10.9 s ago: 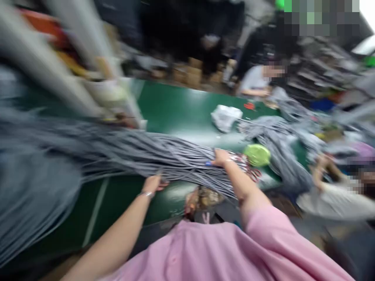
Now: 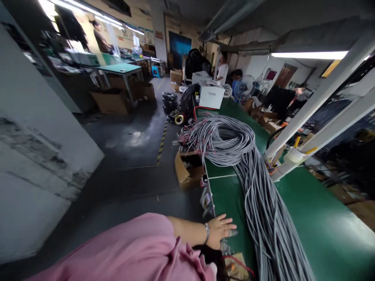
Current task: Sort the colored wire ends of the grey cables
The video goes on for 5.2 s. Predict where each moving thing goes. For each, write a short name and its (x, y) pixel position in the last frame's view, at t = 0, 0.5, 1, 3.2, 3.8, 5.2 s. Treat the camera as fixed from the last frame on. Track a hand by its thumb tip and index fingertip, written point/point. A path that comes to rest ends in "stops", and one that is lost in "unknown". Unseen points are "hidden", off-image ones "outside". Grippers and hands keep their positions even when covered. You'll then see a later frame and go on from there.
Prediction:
left hand: (227, 252)/(240, 234) (219, 265)/(233, 237) (223, 257)/(229, 239) unknown

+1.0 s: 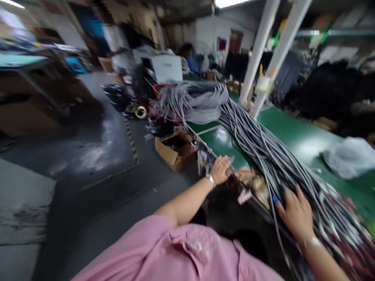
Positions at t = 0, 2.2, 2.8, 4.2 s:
right hand: (279, 201)/(278, 188) (283, 202)/(285, 191) (303, 224)/(303, 208) (312, 203)/(309, 190)

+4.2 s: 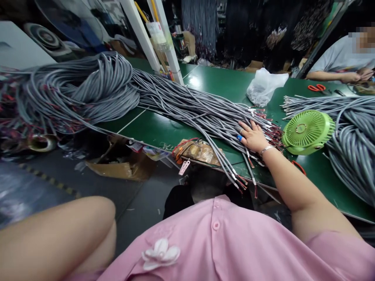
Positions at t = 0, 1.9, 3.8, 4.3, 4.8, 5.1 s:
small bunch of grey cables: (223, 162) (223, 162) (146, 148) (154, 158) (158, 186) (160, 182)
right hand: (240, 137)/(237, 129) (253, 172)/(252, 159) unknown

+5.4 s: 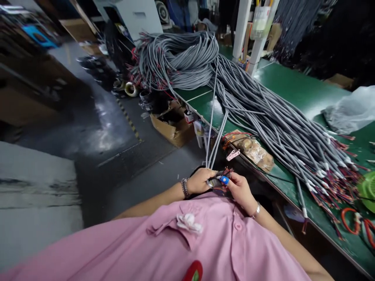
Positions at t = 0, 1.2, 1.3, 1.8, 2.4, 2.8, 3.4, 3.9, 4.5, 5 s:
small bunch of grey cables: (210, 162) (209, 159) (210, 158) (210, 159) (207, 132) (309, 146) stops
left hand: (220, 185)/(217, 183) (220, 172)/(218, 175) (222, 173)/(219, 175) (223, 174)/(220, 175) (219, 121)/(219, 126) (344, 165)/(351, 140) (268, 208)/(273, 202) (264, 206)/(260, 201) (264, 209)/(263, 201) (269, 207)/(278, 188)
right hand: (223, 179)/(222, 181) (221, 167)/(220, 166) (221, 166)/(222, 167) (225, 167)/(224, 168) (240, 177)/(234, 170) (285, 194)/(268, 188) (268, 201)/(257, 171) (263, 198)/(249, 175) (251, 194)/(250, 178) (272, 195)/(265, 168)

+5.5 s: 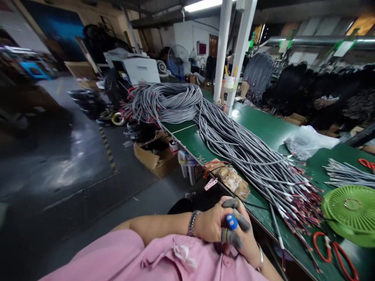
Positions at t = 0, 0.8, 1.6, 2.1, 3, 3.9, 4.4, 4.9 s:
left hand: (239, 261)/(248, 231) (197, 147)/(195, 142) (196, 144)/(194, 137) (193, 145)/(192, 133) (194, 146)/(192, 134) unknown

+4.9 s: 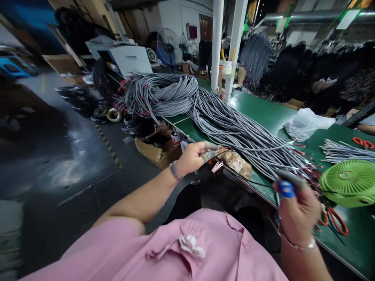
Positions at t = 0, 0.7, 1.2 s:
single grey cable: (258, 149) (247, 144) (214, 192)
left hand: (215, 155)/(216, 149) (224, 147)/(221, 145) (224, 220)/(225, 218)

